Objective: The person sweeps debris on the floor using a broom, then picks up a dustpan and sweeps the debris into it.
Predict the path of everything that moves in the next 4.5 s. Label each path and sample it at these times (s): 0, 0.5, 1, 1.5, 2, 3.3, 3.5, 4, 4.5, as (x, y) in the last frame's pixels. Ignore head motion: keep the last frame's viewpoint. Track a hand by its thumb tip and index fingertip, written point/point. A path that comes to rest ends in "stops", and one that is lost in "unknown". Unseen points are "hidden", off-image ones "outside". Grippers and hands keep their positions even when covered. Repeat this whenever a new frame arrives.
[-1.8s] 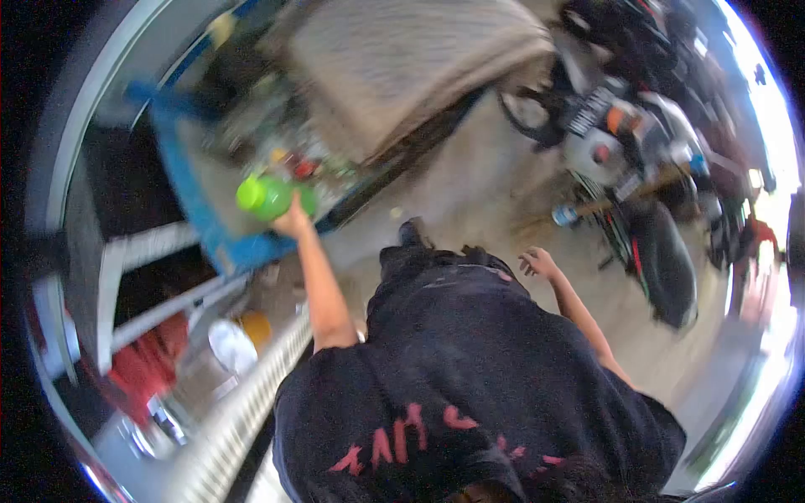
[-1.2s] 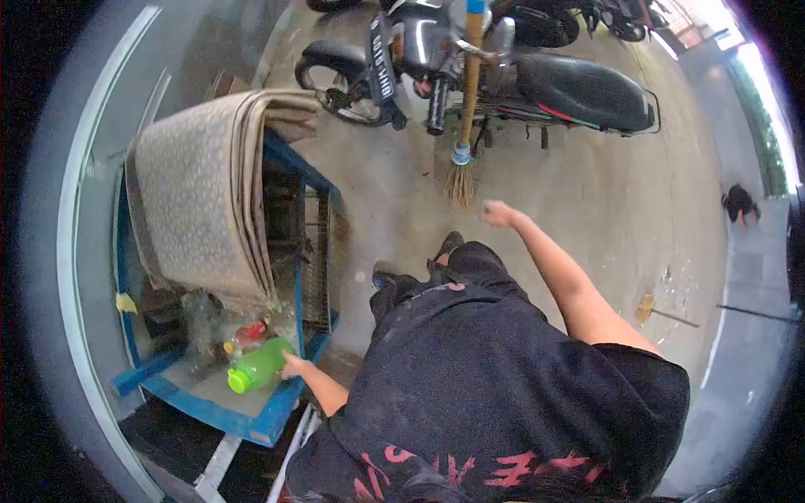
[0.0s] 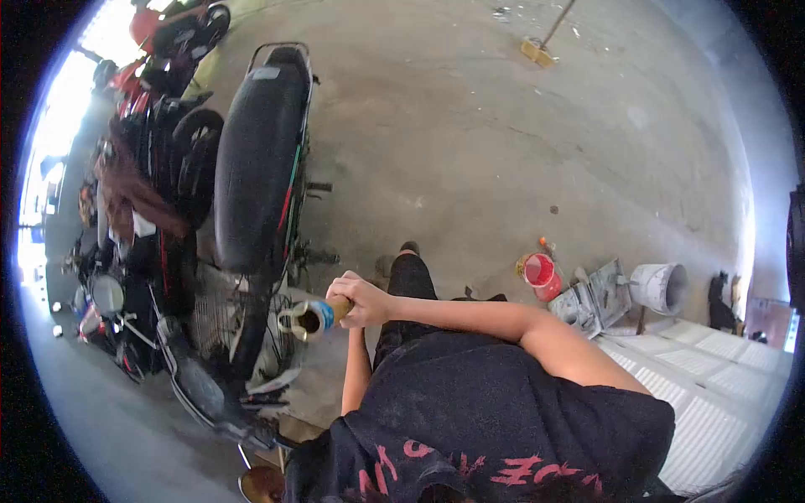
straw broom with bamboo handle and blue bands: (340, 306) (368, 184) (426, 95) (464, 2) outside outside outside outside outside
left hand: (365, 314)/(359, 310) (374, 213)/(371, 210) (416, 124)/(417, 122) (440, 31)/(437, 31) outside outside outside outside outside
right hand: (344, 321)/(332, 304) (360, 148)/(358, 147) (446, 23)/(442, 20) outside outside outside outside outside outside

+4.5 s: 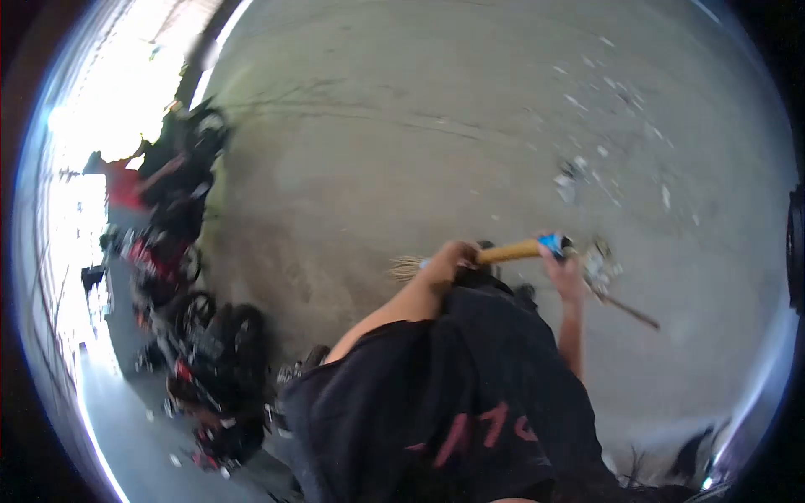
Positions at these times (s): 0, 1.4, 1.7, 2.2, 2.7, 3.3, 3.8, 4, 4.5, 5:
straw broom with bamboo handle and blue bands: (484, 255) (605, 292) (604, 310) (613, 313) (581, 294) (507, 258) stops
left hand: (467, 271)/(470, 266) (587, 288)/(593, 281) (588, 313)/(593, 302) (602, 306)/(610, 300) (568, 286)/(573, 279) (507, 256)/(508, 249) stops
right hand: (543, 248)/(543, 241) (614, 391)/(621, 386) (655, 446)/(662, 437) (611, 411)/(620, 403) (643, 408)/(653, 401) (558, 323)/(561, 314) (560, 321)/(566, 312) stops

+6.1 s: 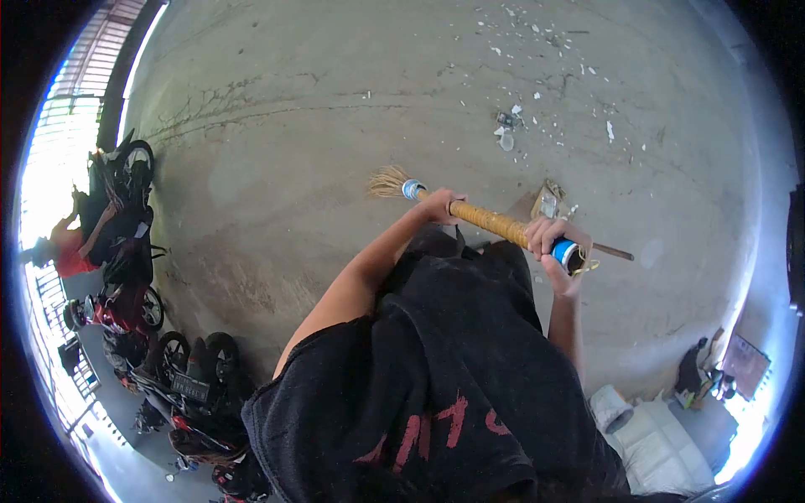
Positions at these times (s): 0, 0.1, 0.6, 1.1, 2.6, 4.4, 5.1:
straw broom with bamboo handle and blue bands: (468, 213) (470, 211) (499, 180) (602, 162) (532, 134) (552, 122) (651, 154)
left hand: (459, 221)/(461, 209) (460, 220)/(462, 208) (480, 194)/(478, 185) (580, 184)/(580, 170) (509, 150)/(508, 142) (525, 148)/(525, 141) (615, 178)/(617, 168)
right hand: (544, 255)/(548, 251) (544, 255)/(550, 249) (578, 197)/(589, 194) (714, 215)/(714, 213) (621, 140)/(625, 141) (635, 119)/(636, 123) (748, 203)/(747, 195)

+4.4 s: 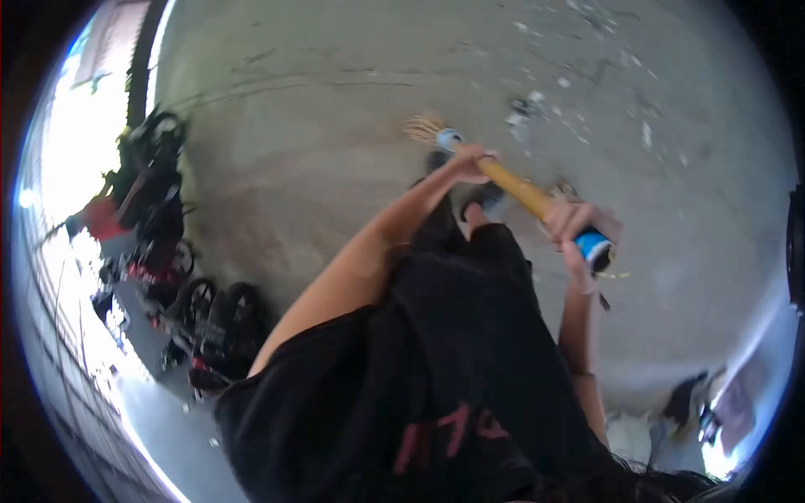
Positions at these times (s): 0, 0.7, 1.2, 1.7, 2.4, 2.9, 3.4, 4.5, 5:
straw broom with bamboo handle and blue bands: (501, 176) (621, 252) (598, 235) (613, 280) (648, 275) (395, 92) (419, 37) (505, 80) (522, 101)
left hand: (495, 180)/(498, 170) (587, 244)/(595, 231) (572, 226)/(575, 213) (589, 271)/(595, 262) (623, 260)/(632, 251) (401, 105)/(403, 92) (461, 75)/(458, 64) (517, 127)/(519, 117) (509, 138)/(515, 128)
right hand: (561, 245)/(572, 241) (684, 418)/(696, 405) (651, 341)/(649, 340) (667, 429)/(673, 420) (661, 436)/(671, 425) (456, 108)/(462, 110) (357, 8)/(370, 6) (470, 21)/(487, 39) (643, 182)/(645, 183)

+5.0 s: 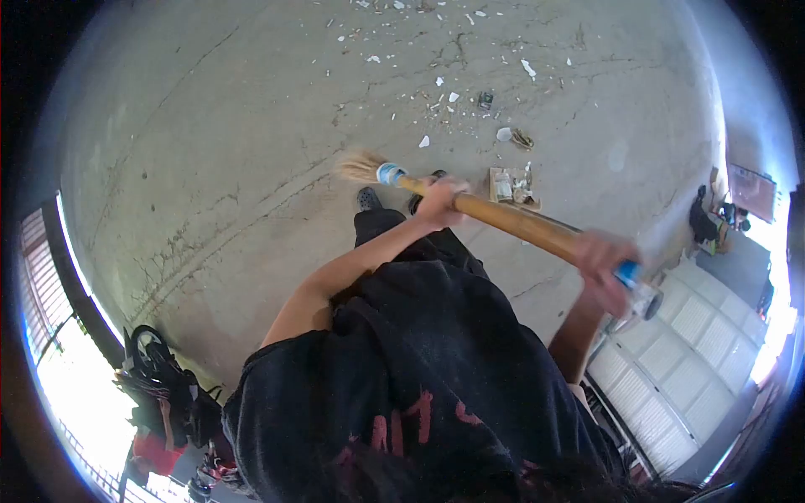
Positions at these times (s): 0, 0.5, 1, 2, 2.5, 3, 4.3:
straw broom with bamboo handle and blue bands: (478, 207) (549, 193) (466, 168) (480, 59) (369, 1) outside outside
left hand: (465, 211)/(465, 201) (548, 190)/(548, 181) (436, 174)/(439, 159) (456, 90)/(458, 79) (388, 45)/(388, 37) (456, 41)/(462, 29) (405, 14)/(412, 0)
right hand: (601, 285)/(601, 276) (558, 274)/(571, 267) (592, 228)/(591, 218) (650, 99)/(649, 99) outside unknown

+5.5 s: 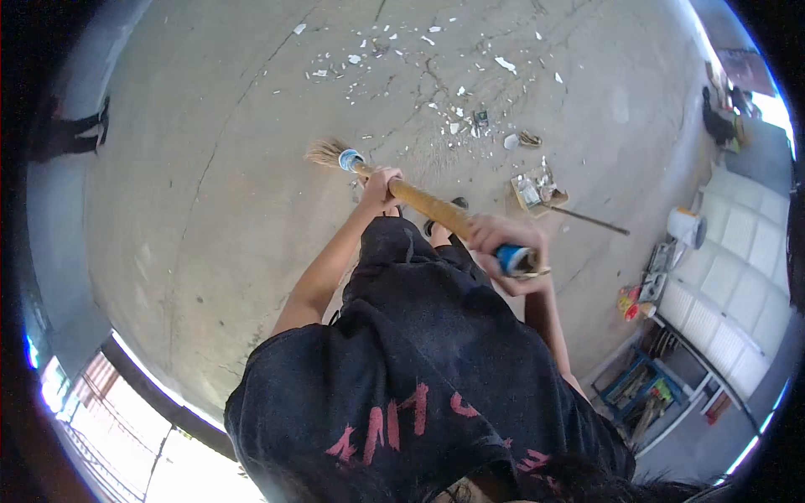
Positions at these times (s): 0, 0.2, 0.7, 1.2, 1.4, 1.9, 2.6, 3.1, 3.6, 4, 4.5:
straw broom with bamboo handle and blue bands: (410, 195) (476, 204) (549, 227) (581, 247) (605, 257) (556, 209) (422, 211) (365, 217) (531, 194) (457, 221) (501, 221)
left hand: (409, 199)/(406, 181) (464, 205)/(465, 183) (509, 223)/(515, 204) (551, 239)/(557, 226) (567, 245)/(573, 233) (523, 197)/(529, 188) (426, 213)/(412, 205) (378, 208)/(373, 202) (523, 187)/(530, 171) (440, 217)/(438, 204) (489, 204)/(483, 195)
right hand: (492, 257)/(496, 257) (532, 284)/(537, 286) (645, 307)/(644, 307) (632, 318)/(634, 320) (665, 345)/(665, 345) (604, 278)/(607, 281) (539, 213)/(545, 211) (426, 243)/(427, 238) (572, 285)/(584, 283) (564, 257)/(575, 251) (566, 292)/(581, 290)

